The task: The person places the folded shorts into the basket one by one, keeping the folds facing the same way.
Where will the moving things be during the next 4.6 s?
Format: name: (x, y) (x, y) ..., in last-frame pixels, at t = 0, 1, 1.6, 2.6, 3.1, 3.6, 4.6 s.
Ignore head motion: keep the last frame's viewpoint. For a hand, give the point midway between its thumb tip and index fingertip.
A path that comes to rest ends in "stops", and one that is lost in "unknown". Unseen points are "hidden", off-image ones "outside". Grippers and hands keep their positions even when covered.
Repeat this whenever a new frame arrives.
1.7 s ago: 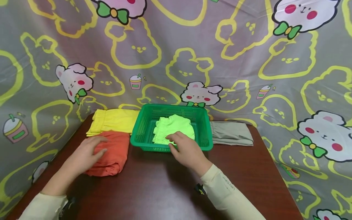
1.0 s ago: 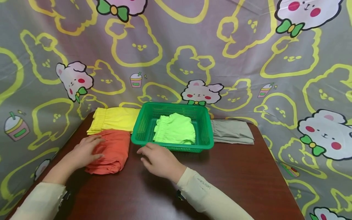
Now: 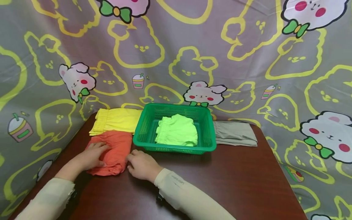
folded orange shorts: (113, 153) (113, 158) (114, 158) (115, 162) (115, 163) (116, 166) (120, 171)
left hand: (108, 157) (110, 162) (111, 161) (112, 164) (113, 166) (115, 168) (119, 173)
right hand: (127, 164) (121, 163) (120, 165) (121, 167) (122, 169) (124, 172) (130, 177)

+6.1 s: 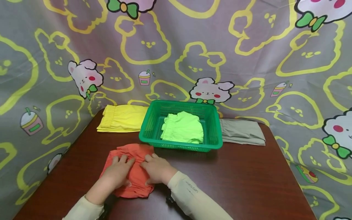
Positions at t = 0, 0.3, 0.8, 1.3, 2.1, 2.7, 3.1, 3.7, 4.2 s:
folded orange shorts: (132, 170) (135, 171) (140, 171) (145, 172) (153, 173) (160, 174) (163, 174) (170, 175) (175, 175)
left hand: (133, 173) (136, 174) (142, 174) (147, 174) (155, 175) (162, 176) (165, 177) (171, 178) (177, 179)
right hand: (142, 176) (146, 177) (152, 177) (157, 178) (165, 179) (172, 180) (175, 180) (182, 181) (187, 182)

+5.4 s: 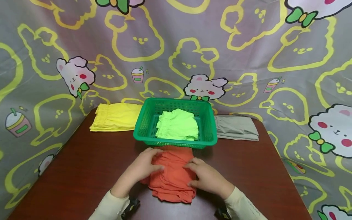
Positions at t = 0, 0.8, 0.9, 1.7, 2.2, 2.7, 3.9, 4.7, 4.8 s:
left hand: (163, 160) (155, 161) (155, 161) (162, 166) (160, 162) (158, 161) (160, 158) stops
right hand: (185, 176) (192, 171) (192, 170) (195, 170) (195, 170) (194, 168) (191, 166) (191, 163) (191, 163)

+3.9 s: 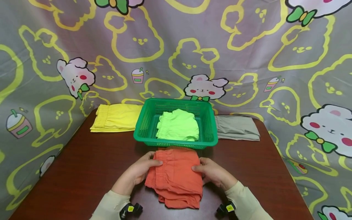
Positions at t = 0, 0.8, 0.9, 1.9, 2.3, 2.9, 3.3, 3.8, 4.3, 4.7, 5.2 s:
folded orange shorts: (176, 177) (177, 176) (177, 175) (176, 170) (174, 160) (176, 146) (176, 137) (176, 128) (175, 122) stops
left hand: (161, 158) (160, 158) (160, 157) (160, 149) (158, 141) (159, 128) (160, 119) (161, 112) (160, 107) stops
right hand: (191, 167) (191, 163) (191, 163) (193, 157) (193, 149) (196, 136) (196, 129) (195, 121) (193, 115) (191, 111) (191, 112)

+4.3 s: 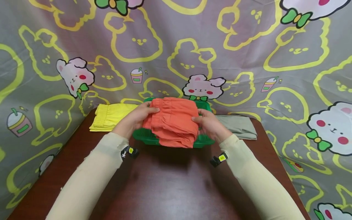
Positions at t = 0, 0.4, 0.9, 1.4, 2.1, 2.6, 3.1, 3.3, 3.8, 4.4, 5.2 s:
left hand: (159, 106) (158, 104) (160, 105) (164, 105) (164, 106) (164, 113) (163, 116) (161, 121) (159, 125) (156, 121) (165, 117)
right hand: (191, 114) (189, 111) (189, 111) (191, 112) (194, 115) (194, 120) (196, 125) (196, 126) (193, 128) (194, 127) (191, 122)

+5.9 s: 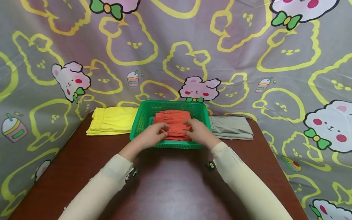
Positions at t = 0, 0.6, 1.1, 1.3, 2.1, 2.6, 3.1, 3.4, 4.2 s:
left hand: (169, 131) (171, 137) (175, 141) (179, 146) (187, 162) (191, 164) (196, 166) (201, 167) (215, 167)
right hand: (183, 128) (191, 127) (205, 126) (209, 125) (231, 122) (235, 124) (234, 129) (234, 130) (235, 134)

